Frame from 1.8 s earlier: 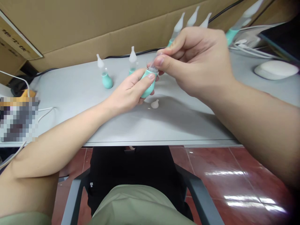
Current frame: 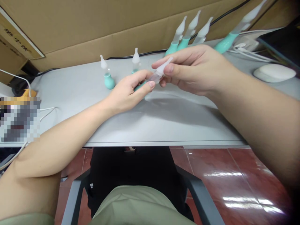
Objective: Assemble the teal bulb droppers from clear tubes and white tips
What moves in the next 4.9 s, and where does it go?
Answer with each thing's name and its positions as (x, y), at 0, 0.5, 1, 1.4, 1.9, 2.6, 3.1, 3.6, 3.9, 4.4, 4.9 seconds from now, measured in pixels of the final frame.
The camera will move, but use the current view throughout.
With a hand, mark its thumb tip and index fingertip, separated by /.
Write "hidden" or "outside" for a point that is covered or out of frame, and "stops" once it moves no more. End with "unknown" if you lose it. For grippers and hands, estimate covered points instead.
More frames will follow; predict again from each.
teal bulb: (140, 86) (142, 92) (144, 96) (144, 95) (159, 74) stops
clear tube: (154, 78) (154, 80) (153, 81) (152, 80) (169, 58) (166, 64) stops
white dropper tip: (163, 67) (161, 70) (159, 71) (158, 69) (180, 43) (169, 53) (172, 52) stops
teal bulb: (109, 83) (109, 83) (109, 83) (109, 83) (109, 83) (109, 83) (110, 81) (109, 81) (113, 89) (117, 93) (117, 97)
clear tube: (106, 72) (106, 72) (106, 72) (106, 72) (106, 72) (106, 72) (107, 71) (104, 68) (107, 75) (111, 81) (112, 85)
white dropper tip: (103, 63) (103, 63) (103, 63) (103, 63) (103, 63) (103, 63) (104, 62) (98, 59) (100, 65) (104, 71) (105, 74)
left hand: (162, 79)/(156, 90) (169, 77)/(150, 92) (163, 79)/(151, 92) (159, 77)/(154, 87) (157, 84)/(154, 70) (119, 58)/(111, 34) (107, 77)/(104, 65) (109, 70)/(102, 69) (113, 74)/(107, 74) (117, 80)/(112, 83) (122, 79)/(102, 90)
right hand: (150, 76)/(155, 72) (150, 76)/(154, 76) (146, 79)/(154, 78) (151, 72)/(151, 81) (160, 60)/(166, 57) (161, 66)/(162, 63) (166, 62)/(179, 18) (153, 59)/(161, 45) (115, 100)/(112, 77) (105, 97)/(110, 92) (105, 97)/(114, 98)

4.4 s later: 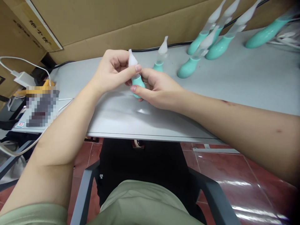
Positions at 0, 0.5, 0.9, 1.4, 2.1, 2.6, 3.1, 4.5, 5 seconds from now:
teal bulb: (138, 86) (138, 90) (139, 90) (139, 90) (139, 93) (132, 105) (135, 107) stops
clear tube: (135, 72) (135, 76) (135, 76) (135, 78) (133, 80) (128, 75) hidden (133, 87) (131, 84)
white dropper tip: (132, 59) (132, 63) (132, 61) (132, 63) (132, 64) (124, 59) hidden hidden hidden
left hand: (146, 69)/(132, 75) (149, 70)/(123, 81) (140, 70)/(121, 78) (141, 70)/(121, 78) (141, 69)/(124, 78) (133, 72)/(121, 78) unknown
right hand: (125, 89)/(129, 85) (126, 89)/(135, 90) (128, 92)/(138, 91) (129, 95)/(139, 92) (132, 104)/(135, 99) (125, 114)/(124, 108) (129, 97)/(137, 89) (131, 79)/(134, 81) (134, 84)/(136, 78)

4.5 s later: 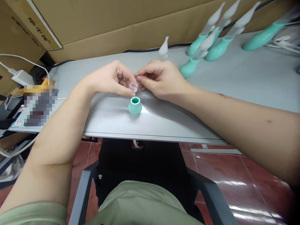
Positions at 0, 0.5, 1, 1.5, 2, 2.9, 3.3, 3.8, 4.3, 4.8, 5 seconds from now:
clear tube: (134, 87) (131, 84) (133, 78) (133, 77) (132, 77) (133, 80) (133, 80) (134, 84) (133, 82) (135, 76) (135, 79)
left hand: (132, 99)/(133, 91) (136, 96)/(131, 86) (138, 91)/(132, 83) (145, 87)/(131, 82) (143, 85)/(131, 80) (142, 88)/(135, 84) (143, 85)/(133, 82) (141, 92)/(134, 87) (142, 88)/(133, 85) (146, 82)/(135, 79) (145, 84)/(133, 81)
right hand: (131, 80)/(134, 81) (134, 84)/(136, 79) (126, 75)/(141, 81) (128, 74)/(143, 80) (130, 74)/(142, 79) (133, 78)/(142, 82) (133, 77)/(142, 81) (138, 83)/(142, 87) (139, 81)/(143, 83) (133, 72)/(143, 79) (130, 76)/(142, 80)

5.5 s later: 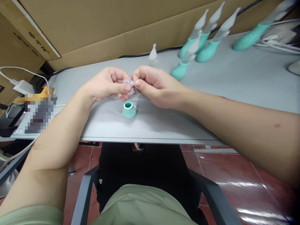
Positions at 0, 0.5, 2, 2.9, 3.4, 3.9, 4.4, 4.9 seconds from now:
teal bulb: (129, 111) (129, 111) (129, 111) (139, 71) (135, 83) (126, 86) (126, 89) (126, 89)
clear tube: (129, 86) (128, 84) (123, 98) stops
white dropper tip: hidden hidden (129, 90) (129, 90) (120, 82) (122, 67) (130, 73) (131, 73)
left hand: (133, 91)/(126, 89) (134, 91)/(127, 85) (123, 108)/(124, 100) (123, 91)/(129, 82) (121, 87)/(122, 86) (126, 70)/(120, 69) (133, 78)/(122, 78) (131, 79)/(121, 78)
right hand: (123, 82)/(136, 86) (120, 83)/(136, 86) (141, 104)/(139, 102) (128, 76)/(141, 70) (134, 85)/(131, 79) (125, 90)/(123, 79) (119, 71)/(136, 73) (120, 74)/(138, 75)

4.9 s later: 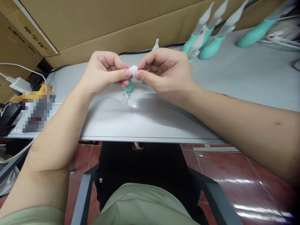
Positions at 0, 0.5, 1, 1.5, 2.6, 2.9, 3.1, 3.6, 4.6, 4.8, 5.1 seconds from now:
white dropper tip: (133, 70) (133, 70) (137, 61) (138, 63) (123, 89) (125, 107) stops
teal bulb: (152, 71) (152, 71) (152, 71) (152, 71) (152, 71) (152, 71) (152, 71) (152, 71) (152, 71) (153, 74) (161, 61)
white tip with clear tube: (156, 44) (156, 44) (156, 44) (156, 44) (156, 44) (156, 44) (156, 44) (156, 44) (157, 57) (159, 59) (177, 42)
left hand: (132, 76)/(122, 75) (142, 72)/(122, 75) (136, 64)/(127, 70) (137, 67)/(127, 71) (123, 94)/(115, 87) (118, 108)/(116, 108) (119, 108)/(118, 111) (124, 111)/(129, 105) (144, 64)/(135, 70) (137, 69)/(145, 58) (158, 71)/(156, 67)
right hand: (121, 71)/(139, 72) (122, 72)/(141, 71) (128, 61)/(140, 70) (128, 62)/(145, 66) (132, 91)/(135, 88) (135, 109)/(135, 111) (133, 111)/(133, 112) (133, 107)/(136, 106) (148, 69)/(149, 61) (154, 66)/(152, 59) (171, 47)/(166, 33)

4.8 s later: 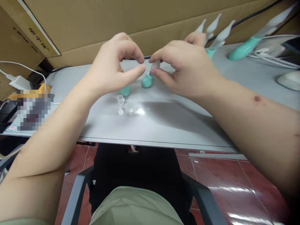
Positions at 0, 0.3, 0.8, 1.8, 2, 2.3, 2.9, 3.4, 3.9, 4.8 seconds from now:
teal bulb: (148, 81) (153, 71) (152, 75) (158, 87) (161, 84) (153, 88) (152, 89) (149, 88) (147, 88) (147, 95)
white tip with clear tube: (155, 66) (170, 53) (173, 57) (181, 59) (192, 50) (198, 49) (189, 57) (185, 62) (177, 70) (176, 65)
left hand: (135, 74)/(142, 64) (155, 77)/(152, 74) (151, 78)/(158, 78) (174, 83)/(163, 89) (172, 83)/(172, 81) (154, 89)/(160, 87) (150, 86)/(159, 82) (147, 85)/(155, 84) (143, 86)/(153, 85) (172, 79)/(167, 82)
right hand: (151, 72)/(149, 66) (165, 57)/(161, 44) (155, 62)/(166, 67) (177, 65)/(170, 68) (202, 47)/(185, 56) (193, 37)/(191, 52) (165, 59)/(183, 64) (168, 65)/(175, 68) (158, 77)/(170, 76) (172, 67)/(171, 68)

